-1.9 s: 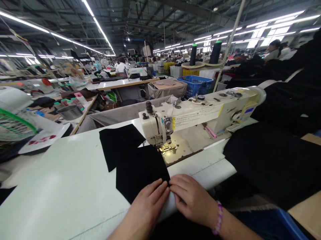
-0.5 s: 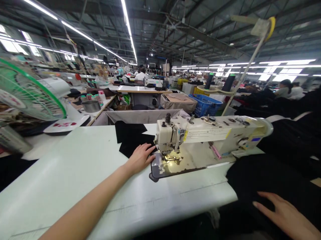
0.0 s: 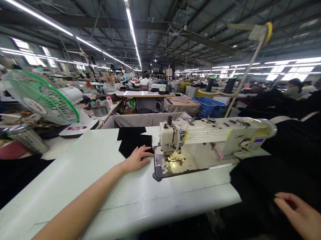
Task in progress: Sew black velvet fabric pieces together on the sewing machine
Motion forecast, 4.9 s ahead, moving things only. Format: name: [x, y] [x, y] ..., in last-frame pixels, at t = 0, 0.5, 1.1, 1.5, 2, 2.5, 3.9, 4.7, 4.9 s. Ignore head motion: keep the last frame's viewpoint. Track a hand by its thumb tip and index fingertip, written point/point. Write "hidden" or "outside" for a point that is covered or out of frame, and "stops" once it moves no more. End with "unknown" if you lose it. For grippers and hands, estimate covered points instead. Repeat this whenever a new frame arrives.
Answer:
black velvet fabric piece: [269, 201] [260, 223] [187, 199] [189, 192] [176, 202] [165, 210] [164, 196] [166, 196] [162, 193]
left hand: [149, 160]/[153, 157] outside/[206, 180] [181, 175]/[181, 164] [163, 151]/[162, 155] unknown

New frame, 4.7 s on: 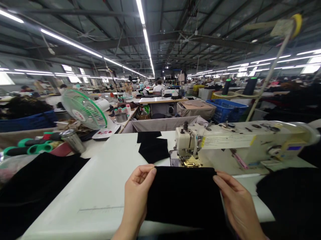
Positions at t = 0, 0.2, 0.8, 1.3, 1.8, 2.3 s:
black velvet fabric piece: [185, 197] [181, 193] [183, 194] [161, 203] [168, 199] [167, 193]
right hand: [214, 176]/[214, 172] [213, 173]/[212, 171] [211, 170]/[214, 171] [195, 232]/[190, 233] [202, 221]/[194, 222] [203, 215]/[193, 213]

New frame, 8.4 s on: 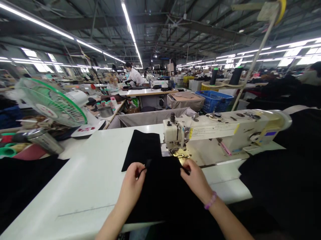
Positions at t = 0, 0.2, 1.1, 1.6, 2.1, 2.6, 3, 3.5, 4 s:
black velvet fabric piece: [165, 190] [165, 197] [168, 194] [169, 193] [158, 192] [156, 198] [157, 191] [159, 187] [154, 165]
left hand: [144, 169]/[144, 170] [144, 175]/[142, 171] [139, 171]/[136, 175] [136, 174]/[126, 171] [130, 159]/[121, 158] [169, 160]/[169, 160] [172, 151]/[170, 149] [170, 157]/[169, 153] [170, 189]/[180, 185]
right hand: [182, 169]/[183, 169] [188, 173]/[186, 167] [199, 172]/[199, 169] [198, 164]/[198, 165] [195, 185]/[198, 178] [190, 218]/[181, 216] [191, 206]/[183, 207] [191, 205]/[181, 205] [185, 187]/[176, 184]

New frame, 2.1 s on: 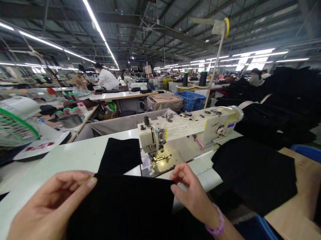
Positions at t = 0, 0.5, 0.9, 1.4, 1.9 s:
black velvet fabric piece: [130, 208] [135, 213] [136, 204] [138, 199] [132, 176]
left hand: [93, 178]/[82, 179] [149, 167]/[149, 167] [153, 157]/[151, 155] [150, 163]/[149, 159] [151, 198]/[161, 191]
right hand: [171, 188]/[174, 180] [172, 223]/[162, 224] [171, 210]/[163, 214] [172, 209]/[162, 212] [165, 192]/[156, 191]

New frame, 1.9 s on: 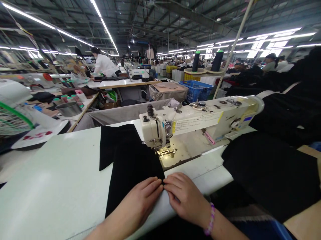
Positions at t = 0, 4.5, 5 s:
black velvet fabric piece: [133, 173] [119, 150] [119, 150]
black velvet fabric piece: hidden outside [168, 232]
left hand: [154, 197]/[166, 190] outside/[162, 220] unknown
right hand: [171, 192]/[161, 191] [223, 231]/[211, 212] unknown

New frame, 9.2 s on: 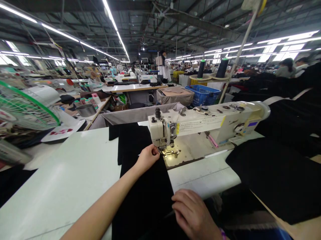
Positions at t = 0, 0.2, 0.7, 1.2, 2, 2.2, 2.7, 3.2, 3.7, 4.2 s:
black velvet fabric piece: [144, 197] [145, 194] [146, 191] [140, 164] [136, 144] [135, 144] [130, 195] [135, 193] [135, 194] [129, 191]
left hand: [158, 155]/[157, 155] [159, 153]/[157, 150] [157, 157]/[158, 153] [161, 184]/[169, 180] [156, 155]/[161, 155] [153, 153]/[157, 149] [141, 172]/[144, 160] [128, 173]/[128, 163] [132, 154]/[131, 156] [124, 149]/[123, 154]
right hand: [181, 209]/[172, 212] [181, 206]/[171, 209] [181, 207]/[171, 207] [171, 181]/[164, 179] [168, 170]/[163, 166] [169, 180]/[163, 176] [129, 210]/[142, 176] [153, 188]/[158, 172] [163, 166]/[160, 164] [158, 166]/[163, 174]

